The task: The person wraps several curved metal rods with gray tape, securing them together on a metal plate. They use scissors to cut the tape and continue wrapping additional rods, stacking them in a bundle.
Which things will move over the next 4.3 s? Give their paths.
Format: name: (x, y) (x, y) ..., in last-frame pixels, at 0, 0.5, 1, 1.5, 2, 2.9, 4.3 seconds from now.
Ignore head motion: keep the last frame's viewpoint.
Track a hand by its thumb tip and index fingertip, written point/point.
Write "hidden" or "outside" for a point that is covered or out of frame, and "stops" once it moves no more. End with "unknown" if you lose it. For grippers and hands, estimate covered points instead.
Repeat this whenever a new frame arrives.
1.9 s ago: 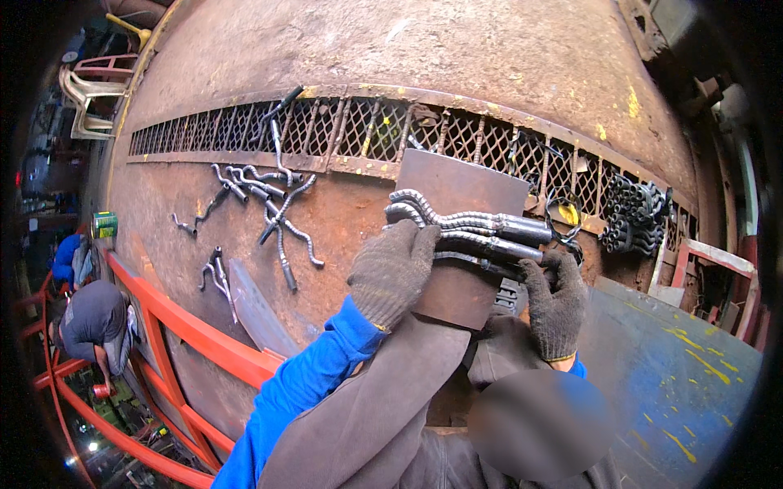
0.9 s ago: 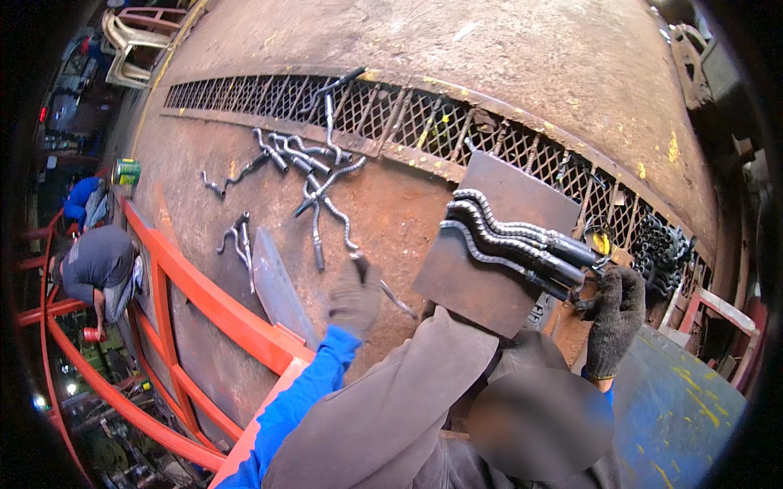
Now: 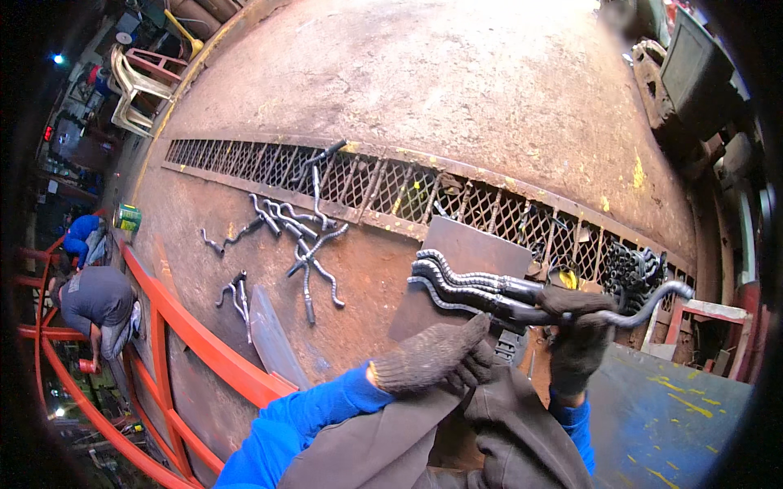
curved metal rod with sleeve: (597, 318) (465, 322) (463, 310) (467, 305) (466, 304) (460, 300) (460, 300)
curved metal rod with sleeve: (314, 248) (314, 248) (314, 248) (314, 248) (314, 248) (389, 255) (464, 290)
left hand: (484, 320)/(489, 352) (421, 302)/(427, 305) (440, 300)/(439, 309) (441, 296)/(439, 303) (347, 274)/(344, 278) (382, 304)/(399, 306) (316, 269)/(324, 273)
right hand: (573, 321)/(565, 301) (481, 343)/(478, 321) (503, 336)/(498, 315) (511, 331)/(503, 316) (510, 328)/(507, 315) (480, 323)/(476, 288) (497, 299)/(505, 275)

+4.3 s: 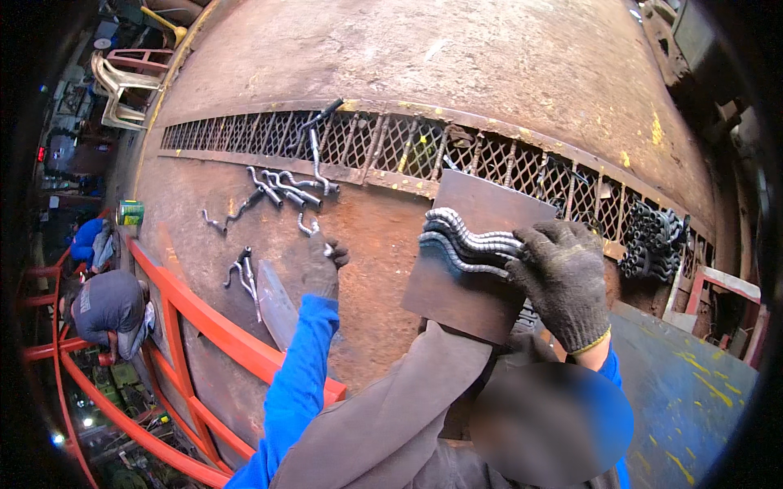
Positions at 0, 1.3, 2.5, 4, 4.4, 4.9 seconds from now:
curved metal rod with sleeve: (328, 249) (492, 268) (493, 265) (494, 256) stops
curved metal rod with sleeve: (313, 232) (313, 232) (313, 232) (312, 252) (310, 231) (484, 277)
left hand: (319, 239)/(327, 242) (423, 245)/(419, 228) (428, 236)/(419, 211) (313, 260)/(300, 257) (326, 239)/(331, 236) (482, 278)/(493, 270)
right hand: (519, 264)/(526, 237) (545, 301)/(563, 289) (552, 295)/(560, 280) (598, 261)/(593, 263) (597, 275)/(599, 265) (568, 312)/(567, 289)

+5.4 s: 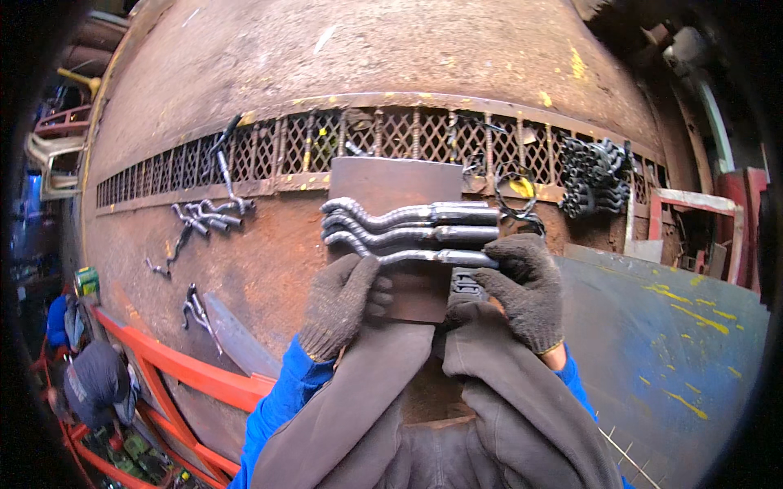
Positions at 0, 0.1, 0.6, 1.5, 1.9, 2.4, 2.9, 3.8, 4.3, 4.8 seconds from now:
long gray tape strip: (516, 192) (516, 192) (516, 192) (632, 232) hidden outside (434, 443) hidden (630, 271) (467, 170)
left hand: (372, 260)/(381, 272) (369, 261)/(376, 275) (353, 260)/(358, 269) (696, 399)/(722, 326) unknown
right hand: (480, 276)/(493, 251) (475, 276)/(495, 255) (463, 274)/(485, 258) (692, 428)/(714, 369) unknown

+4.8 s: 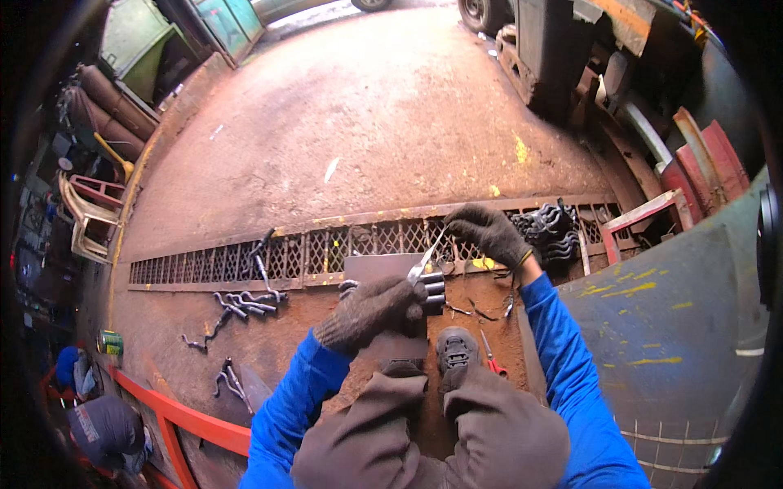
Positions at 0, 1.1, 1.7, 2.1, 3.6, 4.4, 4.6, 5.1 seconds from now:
long gray tape strip: (428, 254) (426, 299) (418, 293) (423, 213) (405, 248) (439, 251) stops
left hand: (410, 285)/(420, 294) (425, 316)/(435, 320) (422, 316)/(428, 318) (459, 290)/(464, 275) (430, 265)/(447, 272) (452, 289)/(451, 295) (458, 294)/(454, 298) (452, 296)/(447, 288)
right hand: (455, 228)/(449, 223) (430, 326)/(430, 323) (464, 332)/(469, 327) (504, 258)/(495, 283) (479, 289)/(480, 278) (462, 294)/(467, 269) (466, 292)/(470, 272) (464, 287)/(466, 270)

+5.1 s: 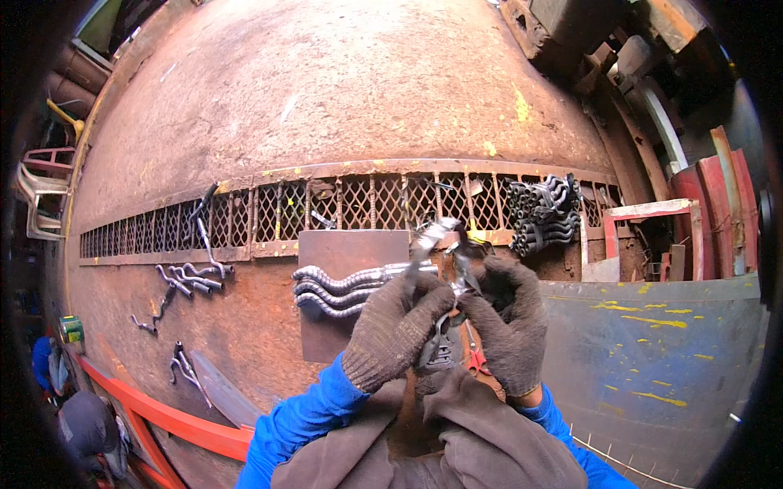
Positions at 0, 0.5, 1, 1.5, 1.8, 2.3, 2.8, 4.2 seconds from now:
long gray tape strip: (436, 235) (456, 247) (417, 238) (422, 249) (442, 261) (453, 268) (447, 277) (415, 289)
left hand: (450, 303)/(440, 286) (450, 306)/(437, 263) (432, 281)/(430, 269) (426, 271)/(429, 263) (438, 282)/(443, 269) (450, 298)/(458, 280) (430, 313)/(445, 280) (426, 288)/(425, 273)
right hand: (471, 298)/(475, 274) (460, 313)/(467, 293) (470, 331)/(475, 315) (434, 316)/(432, 304) (436, 306)/(447, 279) (435, 321)/(454, 282) (453, 315)/(447, 287) (440, 294)/(445, 289)

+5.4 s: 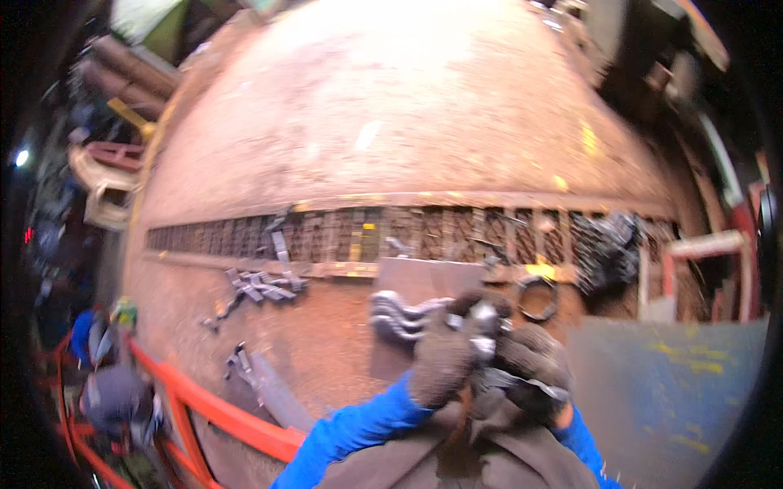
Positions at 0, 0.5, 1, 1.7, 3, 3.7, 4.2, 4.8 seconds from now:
long gray tape strip: (487, 342) (545, 289) (531, 318) (480, 302) (490, 314) (420, 299) (468, 316) (484, 275)
left hand: (497, 315)/(503, 302) (535, 304)/(535, 278) (517, 322)/(519, 296) (496, 322)/(487, 288) (474, 309)/(480, 291) (390, 313)/(410, 299) (480, 348)/(484, 320) (487, 313)/(478, 284)
right hand: (498, 374)/(498, 349) (537, 337)/(544, 314) (521, 343)/(526, 326) (500, 361)/(498, 334) (567, 352)/(558, 334) (603, 379)/(591, 346) (512, 366)/(514, 350) (497, 359)/(507, 336)

